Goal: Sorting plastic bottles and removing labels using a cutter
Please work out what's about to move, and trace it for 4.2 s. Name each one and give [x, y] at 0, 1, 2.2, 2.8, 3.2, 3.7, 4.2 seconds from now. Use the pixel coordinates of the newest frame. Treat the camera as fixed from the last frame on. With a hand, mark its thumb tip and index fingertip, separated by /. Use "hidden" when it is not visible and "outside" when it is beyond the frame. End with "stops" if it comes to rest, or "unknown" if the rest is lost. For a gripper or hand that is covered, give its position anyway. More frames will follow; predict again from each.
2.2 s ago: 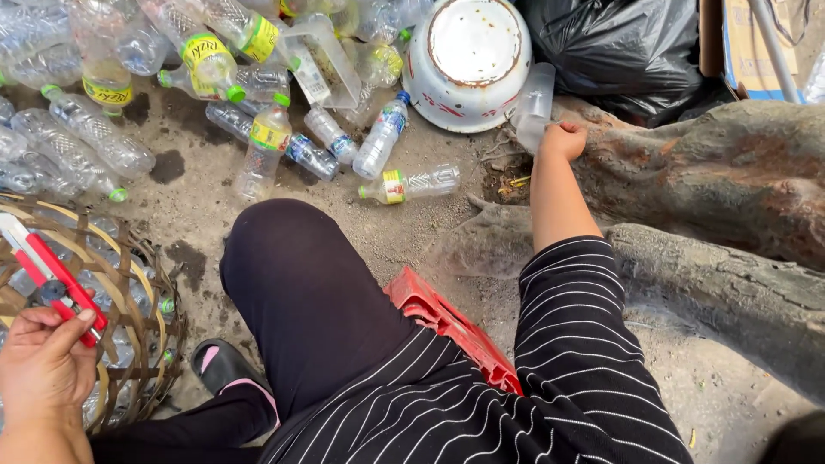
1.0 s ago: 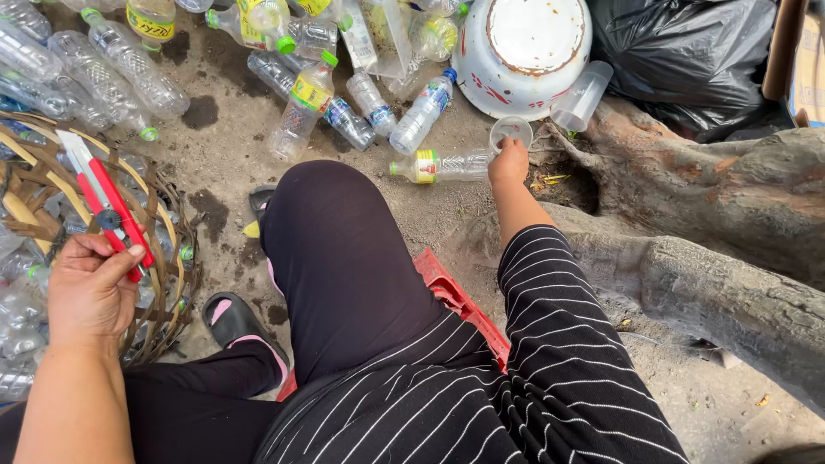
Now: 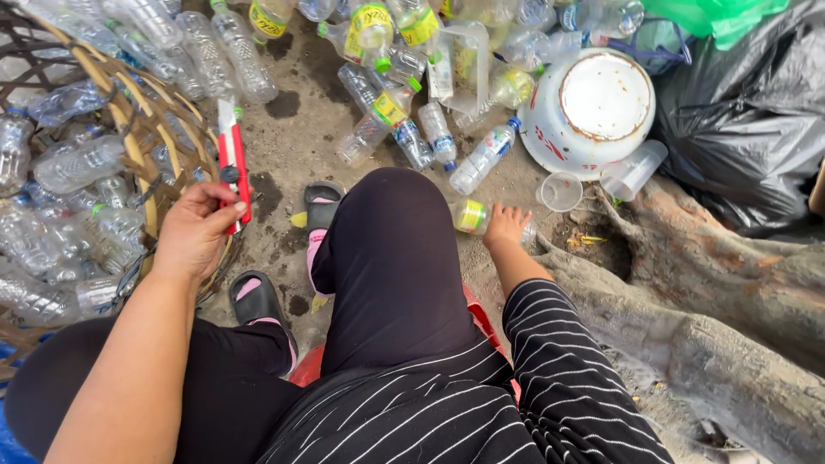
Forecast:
red box cutter: [233, 165] [222, 110] [251, 130] [246, 141] [253, 149] [294, 112] [337, 77]
clear bottle with green cap: [492, 222] [273, 81] [225, 110] [217, 113] [191, 106] [264, 137] [285, 157]
yellow bottle label: [472, 217] [264, 22] [215, 75] [206, 73] [174, 64] [262, 97] [299, 118]
left hand: [242, 210]/[228, 200] [241, 147]/[277, 141] [245, 161]/[181, 130] [234, 157]/[172, 126] [206, 148]/[154, 122] [253, 190]/[236, 152] [213, 235]/[246, 170]
right hand: [493, 231]/[497, 208] [260, 95]/[275, 93] [248, 135]/[246, 91] [245, 146]/[233, 105] [251, 156]/[245, 120] [262, 121]/[288, 111] [314, 97]/[324, 81]

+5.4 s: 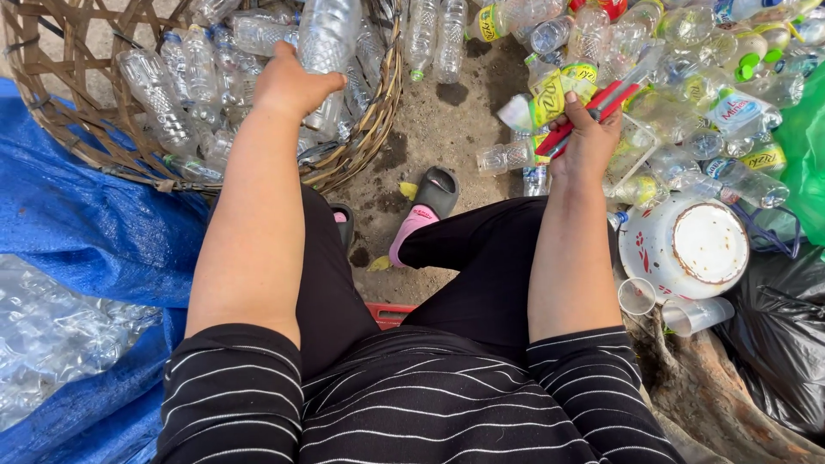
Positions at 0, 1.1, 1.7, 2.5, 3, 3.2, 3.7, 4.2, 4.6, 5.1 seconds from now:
red box cutter: [603, 103] [508, 73] [505, 74] [673, 97] [762, 199] [798, 201] outside [808, 209] [586, 206] [606, 239]
yellow bottle label: [554, 95] [473, 69] [468, 74] [621, 82] [730, 182] [774, 185] outside outside hidden hidden
clear bottle with blue top: [598, 206] [598, 206] [598, 206] [598, 206] [598, 206] [598, 206] [598, 206] [598, 206] [595, 192] [627, 193]
blue printed bottle label: hidden hidden [591, 203] [591, 203] [591, 203] [591, 203] [591, 203] [591, 203] [598, 190] [628, 182]
woven bamboo basket: [213, 77] [246, 89] outside [313, 103] [314, 88] [325, 90] [342, 77] [364, 64] [345, 42] [339, 43]
left hand: [336, 84]/[287, 50] [415, 124]/[397, 86] [369, 171]/[360, 129] [317, 96]/[313, 77] [331, 106]/[326, 73] [313, 105]/[311, 76] [306, 99]/[312, 77] [356, 110]/[354, 75] [365, 109]/[366, 75] [442, 99]/[442, 61]
right hand: [576, 96]/[599, 98] [498, 63]/[505, 53] [475, 90]/[492, 74] [644, 86]/[657, 87] [737, 194]/[747, 195] [780, 196]/[784, 199] outside [788, 190]/[798, 199] [558, 200]/[567, 213] [589, 218]/[589, 226]

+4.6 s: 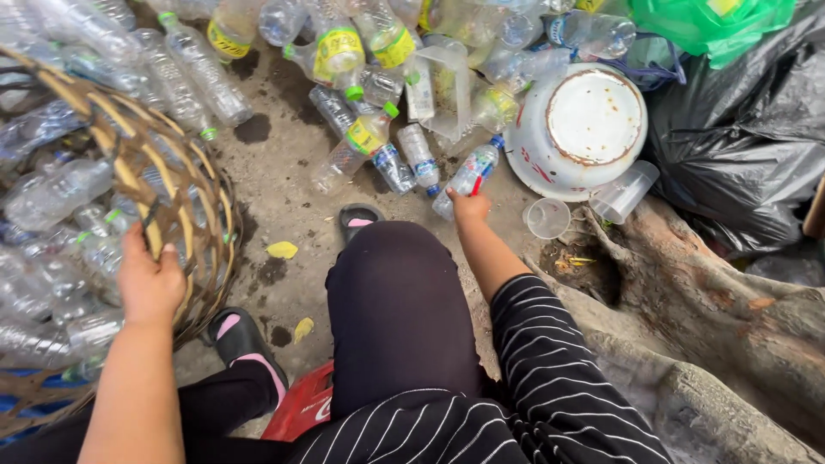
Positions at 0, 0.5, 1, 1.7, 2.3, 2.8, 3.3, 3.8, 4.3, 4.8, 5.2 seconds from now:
red box cutter: [480, 182] [496, 223] [342, 164] [297, 145] [302, 170] [529, 219] [563, 240] [384, 218] [219, 271] [228, 275] [256, 256]
clear bottle with blue top: [467, 178] [473, 189] [231, 203] [182, 233] [193, 296] [208, 264] [224, 271] [198, 246] [154, 260] [144, 251] [140, 245]
blue printed bottle label: [480, 164] [483, 163] [215, 123] [186, 221] [216, 266] [216, 250] [235, 250] [204, 208] [159, 211] [145, 200] [138, 196]
small blue bottle cap: hidden hidden hidden hidden [277, 191] [458, 216] [542, 228] hidden hidden hidden hidden
woven bamboo basket: [90, 213] outside stops
left hand: [162, 255]/[141, 223] [203, 230]/[167, 205] [273, 161]/[241, 114] [190, 259]/[147, 205] [210, 304]/[213, 243] [198, 303]/[214, 248] [222, 303]/[229, 250] [231, 261]/[213, 197] [210, 251]/[181, 196] [199, 235]/[158, 194] [192, 232]/[153, 192]
right hand: [449, 191]/[467, 196] [469, 212]/[476, 216] [298, 212]/[342, 194] [249, 163]/[272, 155] [280, 207]/[272, 178] [518, 199]/[519, 196] [555, 225]/[560, 227] [387, 193]/[381, 171] [208, 264]/[207, 238] [219, 267]/[219, 246] [230, 255]/[245, 221]

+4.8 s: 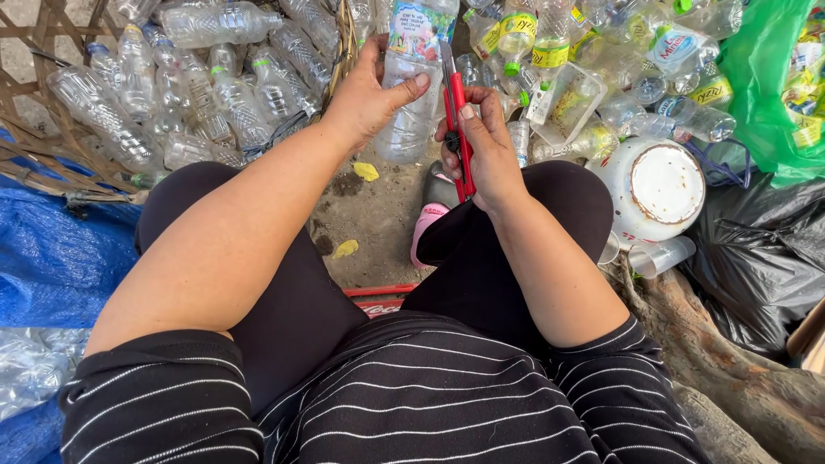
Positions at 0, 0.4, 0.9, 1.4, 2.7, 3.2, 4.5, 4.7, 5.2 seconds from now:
red box cutter: [458, 122] [475, 121] [511, 90] [503, 84] [464, 137] [508, 96] [449, 124] [450, 122] [482, 117]
clear bottle with blue top: [415, 67] [407, 62] [440, 99] [440, 95] [418, 64] [447, 90] [401, 98] [403, 102] [398, 115]
blue printed bottle label: [420, 31] [412, 25] [451, 73] [449, 77] [425, 33] [456, 75] [421, 64] [426, 68] [420, 98]
left hand: [421, 86]/[397, 38] [418, 81]/[386, 36] [440, 128]/[428, 76] [443, 134]/[419, 70] [428, 82]/[403, 34] [446, 130]/[427, 66] [416, 111]/[387, 70] [416, 115]/[389, 74] [396, 145]/[388, 86]
right hand: [467, 109]/[460, 97] [474, 106]/[472, 91] [476, 95]/[502, 69] [463, 95]/[481, 82] [475, 114]/[459, 104] [469, 102]/[486, 89] [447, 129]/[458, 86] [449, 129]/[454, 85] [462, 128]/[485, 76]

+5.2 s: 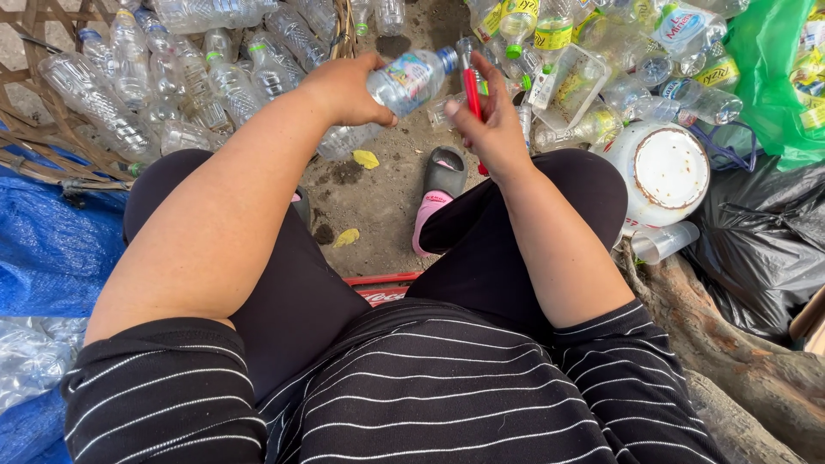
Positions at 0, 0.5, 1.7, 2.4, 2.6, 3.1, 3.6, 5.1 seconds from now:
red box cutter: [472, 97] [452, 110] [542, 90] [766, 126] outside outside [731, 64] [456, 127]
clear bottle with blue top: [387, 98] [386, 131] [262, 2] hidden hidden hidden hidden [275, 29]
blue printed bottle label: [409, 80] [404, 138] [474, 94] [729, 114] [776, 112] outside hidden hidden
large crumpled bottle with white and blue label: [682, 27] [682, 27] [682, 27] [682, 27] [682, 27] [682, 27] [704, 24] [391, 20]
woven bamboo basket: [168, 67] [168, 67] [168, 67] [296, 34] [305, 47] [302, 50] [296, 32] [138, 84]
left hand: [385, 129]/[376, 68] [364, 156]/[388, 106] outside [317, 125]/[291, 41] [306, 131]/[280, 55] [293, 140]/[275, 74] [300, 133]/[301, 76] [393, 38]/outside
right hand: [451, 109]/[473, 54] [429, 130]/[437, 121] [515, 84]/[521, 79] [741, 114]/[754, 114] [798, 110]/[824, 98] [810, 62]/outside [727, 26]/[722, 48] [463, 106]/[448, 100]

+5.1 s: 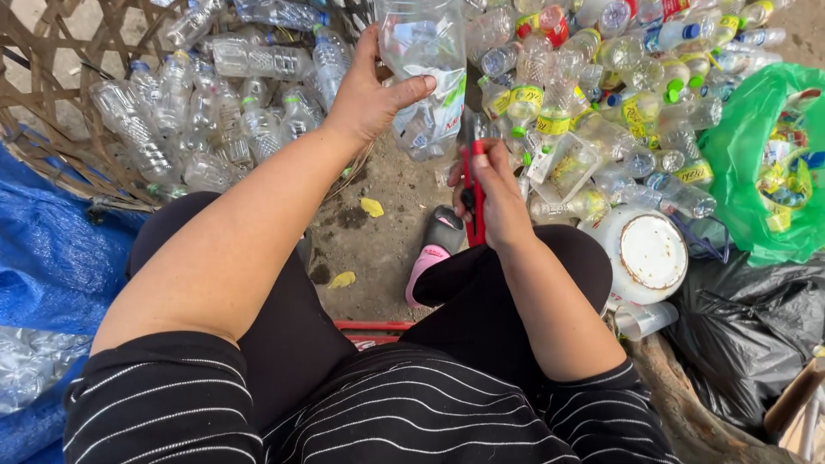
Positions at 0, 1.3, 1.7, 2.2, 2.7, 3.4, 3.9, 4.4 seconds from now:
red box cutter: [474, 174] [468, 172] [459, 180] [452, 191] [450, 178] [470, 169] [487, 153] [487, 153]
large crumpled bottle with white and blue label: [425, 77] [415, 100] [415, 90] [410, 89] [408, 98] [418, 112] [424, 127] [423, 128]
left hand: [427, 92]/[398, 29] [419, 85]/[388, 37] [413, 66]/[386, 39] [399, 60]/[375, 31] [394, 58]/[380, 40] [412, 81]/[397, 63] [425, 100]/[404, 79] [424, 101]/[406, 82]
right hand: [484, 156]/[469, 150] [478, 148]/[466, 142] [466, 157]/[455, 156] [452, 170]/[443, 171] [448, 174]/[448, 138] [455, 168]/[462, 128] [441, 174]/[468, 133] [446, 166]/[468, 136]

